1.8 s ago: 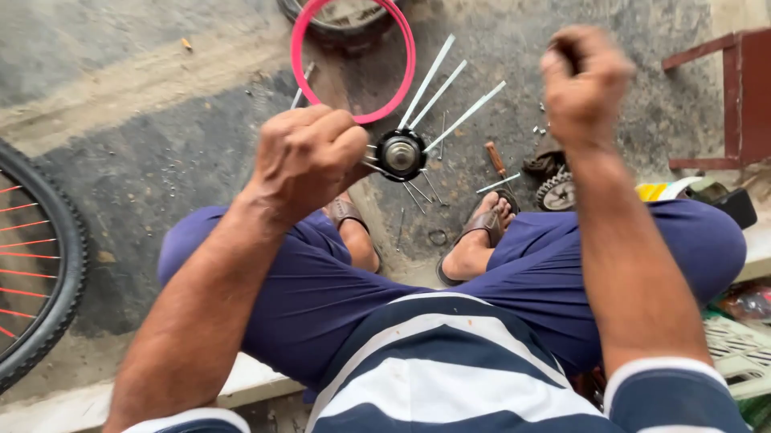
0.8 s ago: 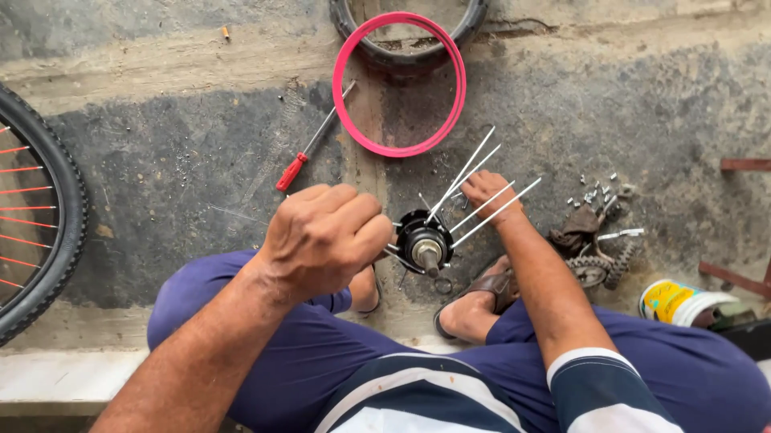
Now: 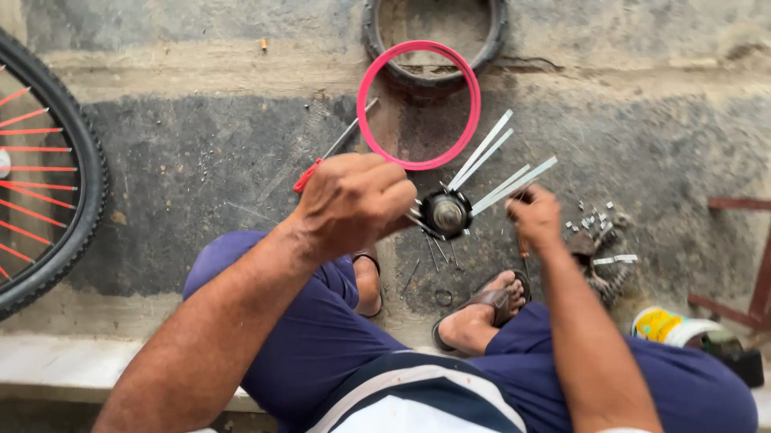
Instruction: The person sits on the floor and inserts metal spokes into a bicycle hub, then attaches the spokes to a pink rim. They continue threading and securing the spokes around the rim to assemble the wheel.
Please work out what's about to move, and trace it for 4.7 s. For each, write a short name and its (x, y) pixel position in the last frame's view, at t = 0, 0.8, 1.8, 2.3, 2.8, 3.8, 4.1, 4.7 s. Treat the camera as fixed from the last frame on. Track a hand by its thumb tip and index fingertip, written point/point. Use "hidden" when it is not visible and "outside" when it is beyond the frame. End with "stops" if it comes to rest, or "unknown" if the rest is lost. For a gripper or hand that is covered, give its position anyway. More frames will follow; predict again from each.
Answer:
black bicycle hub with spokes: (446, 214) (459, 240) (476, 228) (479, 230) (475, 228) (447, 162) (461, 161) (471, 187)
single metal spoke: hidden (512, 247) (532, 275) (514, 270) hidden hidden hidden hidden
bunch of metal spokes: (437, 250) (437, 250) (437, 250) (437, 250) (437, 250) hidden hidden (561, 272)
left hand: (413, 220)/(388, 205) (427, 241)/(407, 224) (454, 240)/(427, 211) (459, 242)/(428, 212) (436, 218)/(414, 219) (422, 179)/(396, 166) (423, 169)/(407, 163) (450, 201)/(421, 182)
right hand: (504, 199)/(505, 193) (491, 245)/(497, 238) (499, 265)/(497, 253) (467, 274)/(498, 244) (449, 247)/(466, 238) (434, 223)/(434, 215) (460, 208)/(464, 198) (529, 220)/(535, 186)

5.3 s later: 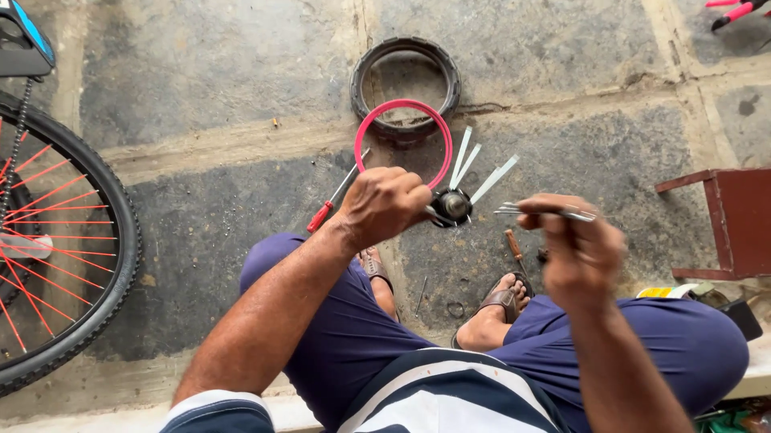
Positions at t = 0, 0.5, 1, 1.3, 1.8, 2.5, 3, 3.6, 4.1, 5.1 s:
black bicycle hub with spokes: (453, 207) (474, 284) (473, 286) (474, 305) (476, 305) (474, 301) (450, 247) (471, 241) (471, 246) (473, 226)
bunch of metal spokes: (542, 212) (509, 265) (487, 291) (532, 278) (498, 274) (494, 261) (570, 208) (542, 201) (553, 214) (551, 226)
left hand: (434, 215)/(413, 202) (444, 272)/(433, 271) (450, 274)/(435, 272) (446, 295)/(427, 290) (450, 296)/(429, 290) (448, 288)/(432, 284) (431, 237)/(419, 238) (460, 219)/(448, 217) (465, 220)/(451, 219) (467, 190)/(454, 191)
right hand: (543, 212)/(530, 203) (516, 280)/(507, 272) (511, 309)/(491, 284) (540, 294)/(535, 282) (503, 302)/(494, 286) (496, 319)/(488, 262) (541, 230)/(533, 212) (494, 212)/(484, 192) (504, 220)/(497, 207) (482, 233)/(486, 226)

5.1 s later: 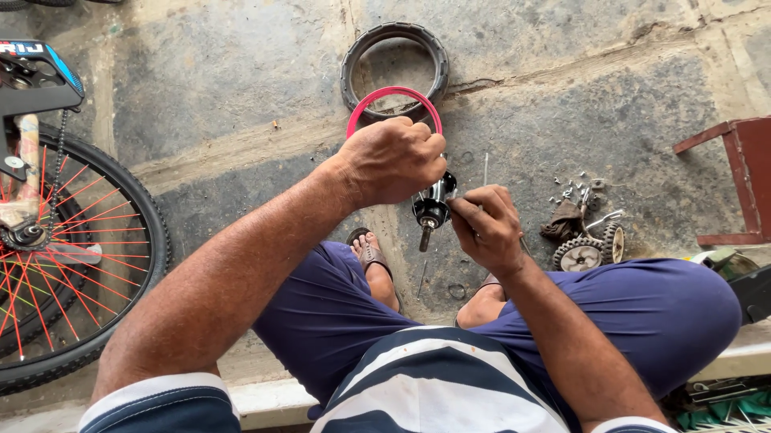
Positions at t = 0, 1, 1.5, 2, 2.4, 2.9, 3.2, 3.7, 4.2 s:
black bicycle hub with spokes: (434, 201) (443, 204) (448, 205) (478, 203) (481, 192) (451, 205) (434, 213) (415, 176) (417, 179)
bunch of metal spokes: (484, 192) hidden hidden (530, 168) (536, 153) (491, 159) (488, 163) (484, 171) (427, 173)
left hand: (424, 166)/(411, 168) (429, 166)/(420, 163) (417, 229)/(410, 192) (484, 193)/(473, 163) (492, 215)/(474, 155) (485, 227)/(495, 189) (454, 197)/(449, 197) (414, 131)/(420, 157) (416, 134)/(422, 159)
right hand: (450, 208)/(450, 200) (486, 200)/(426, 204) (483, 220)/(488, 200) (517, 197)/(518, 191) (519, 198)/(522, 179) (476, 200)/(445, 136) (477, 168)/(437, 82) (470, 167)/(457, 156) (410, 163)/(411, 153)

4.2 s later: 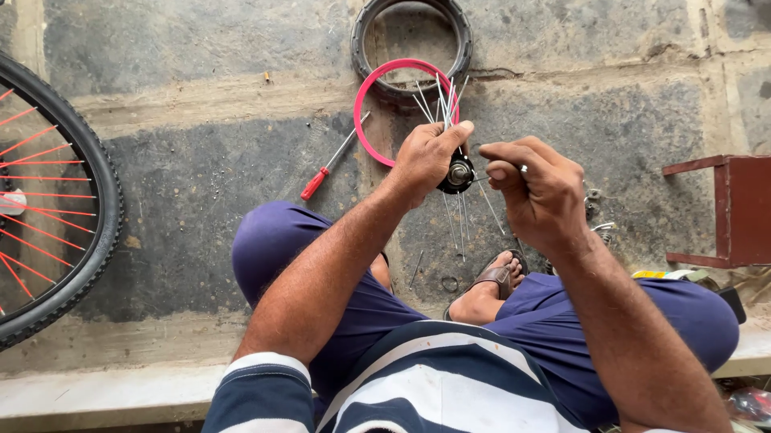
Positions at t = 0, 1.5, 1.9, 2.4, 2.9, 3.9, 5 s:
black bicycle hub with spokes: (457, 172) (415, 131) (428, 136) (434, 137) (439, 136) (452, 153) (452, 158)
bunch of metal spokes: (500, 174) (517, 136) (476, 151) (466, 151) (469, 154) hidden hidden
left hand: (465, 123)/(465, 151) (401, 78)/(410, 106) (415, 82)/(424, 109) (423, 80)/(433, 109) (427, 80)/(436, 108) (454, 95)/(457, 124) (460, 98)/(461, 129)
right hand: (485, 162)/(482, 149) (507, 135)/(502, 134) (465, 150)/(469, 142) (462, 152)/(468, 147) (466, 156)/(467, 148) (467, 181)/(477, 167) (502, 168)/(510, 153)

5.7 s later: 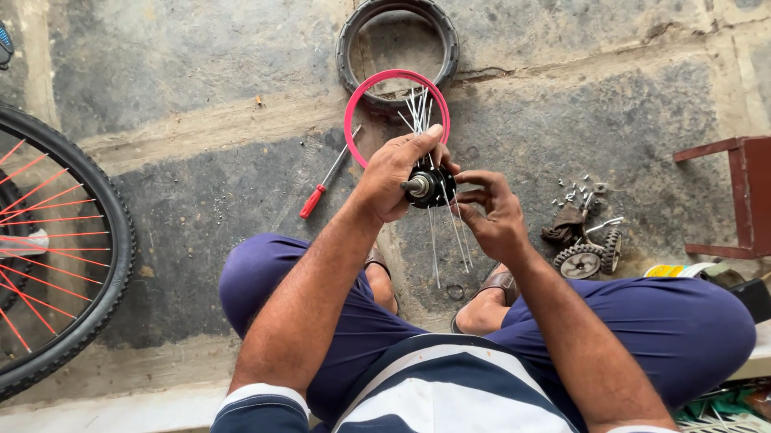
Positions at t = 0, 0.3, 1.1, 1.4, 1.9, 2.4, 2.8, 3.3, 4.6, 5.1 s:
black bicycle hub with spokes: (430, 186) (424, 184) (459, 195) (495, 195) (513, 189) (484, 198) (458, 210) (455, 226) (466, 199) (462, 194)
pink wheel rim: (396, 124) (396, 124) (396, 124) (396, 124) (415, 164) (457, 208) stops
left hand: (429, 127)/(435, 160) (427, 127)/(432, 154) (466, 153)/(464, 168) (431, 158)/(444, 180) (433, 224)/(436, 214) (445, 216)/(441, 222) (451, 176)/(455, 191) (457, 196)/(439, 185) (469, 215)/(457, 192) (467, 210)/(456, 189)
right hand: (456, 206)/(465, 175) (453, 224)/(452, 212) (453, 223)/(455, 211) (486, 215)/(492, 213) (504, 210)/(510, 208) (471, 216)/(478, 211) (449, 228)/(452, 212) (449, 242)/(455, 218) (445, 220)/(447, 209) (465, 210)/(465, 202)

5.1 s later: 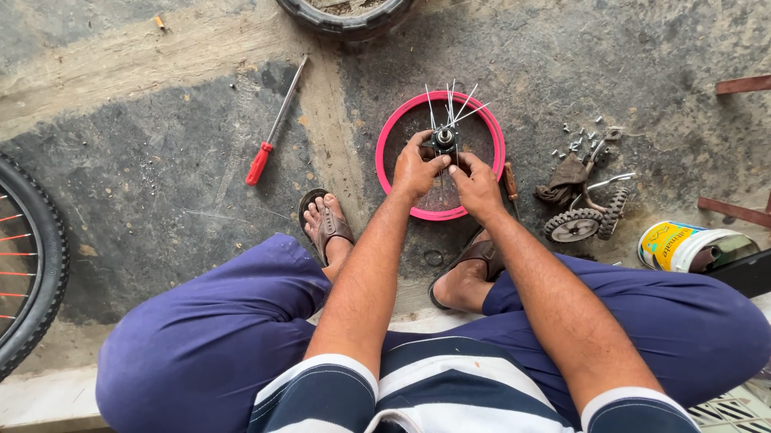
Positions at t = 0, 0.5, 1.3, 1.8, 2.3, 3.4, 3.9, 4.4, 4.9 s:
left hand: (450, 159)/(437, 130) (449, 160)/(433, 130) (446, 157)/(426, 130) (440, 148)/(427, 144) (442, 153)/(438, 153) (455, 150)/(456, 151) (458, 153)/(460, 147) (460, 158)/(459, 153) (464, 156)/(458, 154)
right hand: (446, 163)/(447, 151) (437, 160)/(437, 156) (437, 152)/(436, 154) (444, 152)/(439, 159) (442, 158)/(440, 168) (444, 184)/(455, 183) (461, 174)/(460, 165) (475, 177)/(471, 161) (462, 172)/(462, 172)

